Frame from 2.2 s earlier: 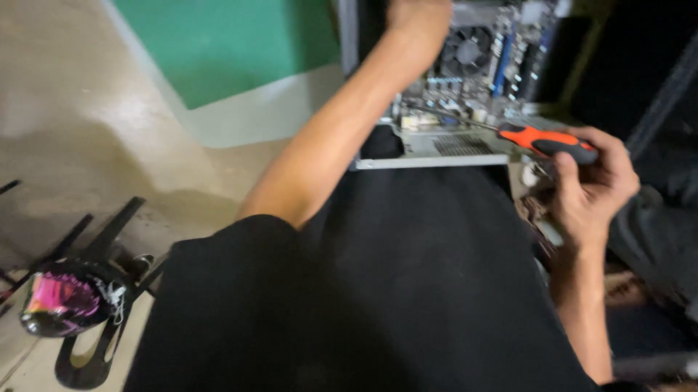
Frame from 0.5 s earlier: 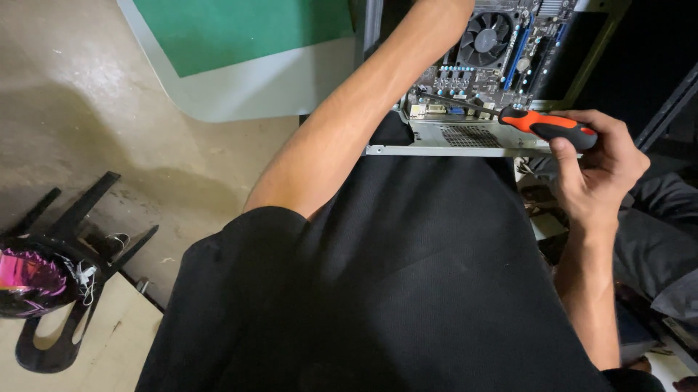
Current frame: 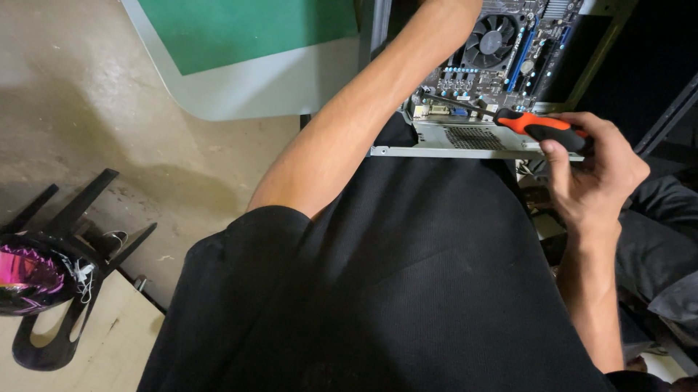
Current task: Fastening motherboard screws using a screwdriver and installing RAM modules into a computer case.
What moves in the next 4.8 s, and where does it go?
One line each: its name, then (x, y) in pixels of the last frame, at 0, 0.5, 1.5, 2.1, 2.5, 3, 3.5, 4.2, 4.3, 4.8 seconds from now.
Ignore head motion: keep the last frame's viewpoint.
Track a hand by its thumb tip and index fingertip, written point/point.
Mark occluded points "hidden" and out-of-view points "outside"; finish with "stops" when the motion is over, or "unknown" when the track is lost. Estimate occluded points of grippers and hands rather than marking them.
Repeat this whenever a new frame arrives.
orange and black screwdriver: (513, 120) (478, 132) (464, 139) (484, 134) (489, 134) (464, 127) (446, 130) (427, 124) (431, 130) (441, 135)
right hand: (549, 135)/(565, 119) (477, 154)/(508, 132) (478, 155)/(485, 134) (500, 144)/(508, 130) (505, 144)/(520, 134) (442, 138)/(501, 137) (427, 149)/(470, 125) (463, 150)/(434, 118) (452, 148)/(450, 125) (431, 160)/(466, 120)

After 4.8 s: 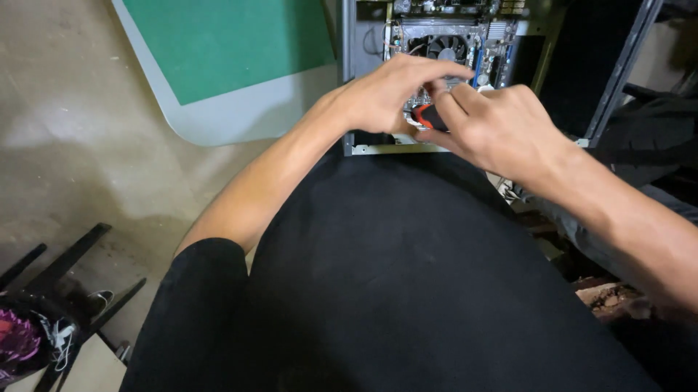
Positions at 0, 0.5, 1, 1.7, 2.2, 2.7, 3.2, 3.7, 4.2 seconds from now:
orange and black screwdriver: (425, 115) (428, 123) (423, 123) (423, 110) (427, 119) (424, 121) (426, 118) (428, 113) (412, 107)
left hand: (428, 133)/(468, 80) (426, 129)/(473, 76) (418, 116)/(469, 70) (418, 122)/(470, 73) (434, 132)/(470, 78) (416, 125)/(462, 82) (410, 115)/(465, 86) (419, 120)/(460, 88) (406, 109)/(462, 77)
right hand: (419, 138)/(445, 96) (414, 148)/(452, 103) (426, 146)/(435, 104) (424, 133)/(441, 91) (415, 142)/(453, 93) (406, 149)/(437, 90) (429, 157)/(428, 109) (461, 130)/(434, 112) (451, 109)/(421, 102)

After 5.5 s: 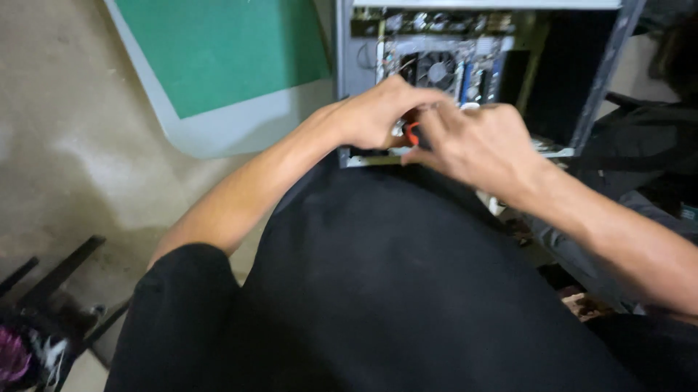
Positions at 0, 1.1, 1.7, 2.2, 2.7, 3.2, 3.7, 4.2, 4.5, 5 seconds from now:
orange and black screwdriver: (414, 134) (417, 123) (428, 122) (428, 117) (426, 122) (424, 124) (418, 121) (425, 121) (427, 119) (421, 135)
left hand: (408, 141)/(452, 110) (412, 142)/(467, 92) (423, 150)/(466, 100) (423, 148)/(460, 103) (420, 149)/(461, 103) (424, 144)/(467, 102) (418, 135)/(456, 94) (421, 139)/(462, 96) (427, 142)/(459, 95) (418, 142)/(456, 102)
right hand: (409, 160)/(424, 116) (425, 146)/(426, 126) (424, 139)/(440, 120) (430, 143)/(439, 126) (424, 146)/(440, 129) (419, 147)/(424, 121) (426, 144)/(435, 125) (437, 137)/(435, 125) (429, 145)/(441, 123) (421, 162)/(432, 112)

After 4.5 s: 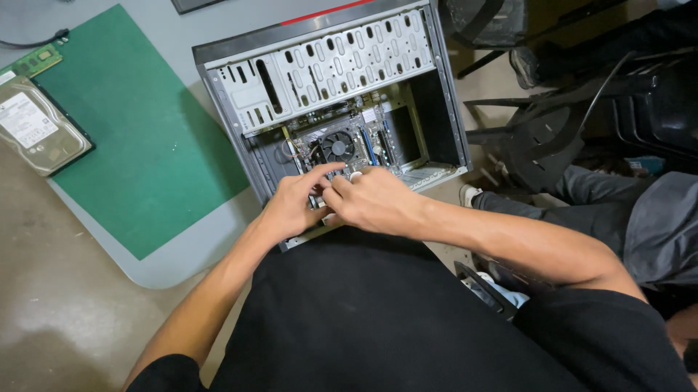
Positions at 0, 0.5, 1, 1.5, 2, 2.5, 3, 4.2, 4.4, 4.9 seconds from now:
orange and black screwdriver: (323, 194) (324, 208) (316, 204) (319, 202) (315, 206) (325, 213) (337, 211) (333, 218) (330, 217) (337, 212)
open computer case: (335, 115) (335, 115) (335, 115) (335, 115) (335, 115) (335, 115) (335, 115) (367, 114) stops
left hand: (336, 208)/(341, 168) (329, 211)/(340, 174) (330, 209)/(333, 178) (327, 213)/(340, 174) (324, 213)/(340, 184) (338, 219)/(327, 188) (339, 221)/(331, 193) (343, 215)/(342, 201) (346, 200)/(331, 197) (345, 208)/(318, 193)
right hand: (329, 214)/(331, 195) (333, 227)/(320, 190) (333, 216)/(317, 194) (337, 216)/(325, 204) (334, 215)/(324, 200) (332, 232)/(326, 203) (346, 229)/(325, 200) (452, 155)/(449, 148) (452, 155)/(448, 152) (452, 155)/(448, 154)

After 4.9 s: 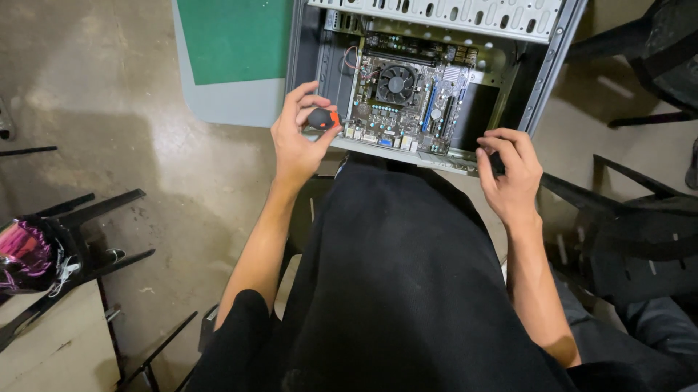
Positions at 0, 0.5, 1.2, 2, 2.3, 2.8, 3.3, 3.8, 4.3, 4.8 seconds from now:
orange and black screwdriver: (326, 119) (322, 118) (191, 109) (263, 44) (278, 45) (276, 28) stops
open computer case: (431, 49) (431, 48) (435, 51) (433, 44) (436, 52) (412, 36) stops
left hand: (340, 124)/(316, 85) (334, 127)/(321, 91) (185, 115)/(97, 119) (247, 55)/(236, 64) (266, 67)/(247, 48) (262, 51)/(249, 33) (270, 16)/(267, 11) (255, 66)/(253, 63) (267, 65)/(265, 63) (279, 59)/(271, 48)
right hand: (482, 145)/(478, 140) (481, 146)/(480, 141) (529, 121)/(538, 107) (503, 109)/(537, 88) (515, 108)/(533, 106) (496, 83)/(541, 69) (357, 73)/(371, 43) (365, 59)/(360, 44) (362, 53)/(353, 38) (359, 64)/(360, 47)

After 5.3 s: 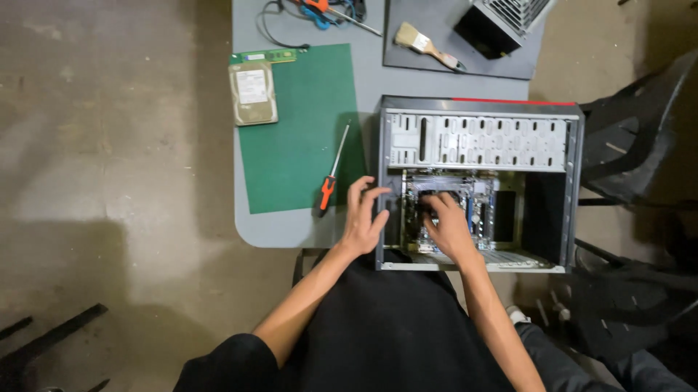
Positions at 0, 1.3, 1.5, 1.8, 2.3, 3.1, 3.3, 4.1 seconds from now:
thin red and white cable: hidden hidden hidden hidden hidden (472, 185) (474, 183) (497, 176)
left hand: (386, 209)/(387, 190) (394, 209)/(409, 202) (407, 205)/(412, 199) (410, 205)/(415, 201) (412, 203)/(417, 199) (484, 224)/(488, 207) (491, 233)/(490, 208) (491, 188)/(494, 180)
right hand: (425, 216)/(421, 201) (484, 193)/(503, 176) (491, 175)/(512, 161) (491, 177)/(515, 162) (472, 189)/(472, 172) (472, 179)/(486, 169) (471, 154)/(482, 132) (497, 165)/(499, 155)

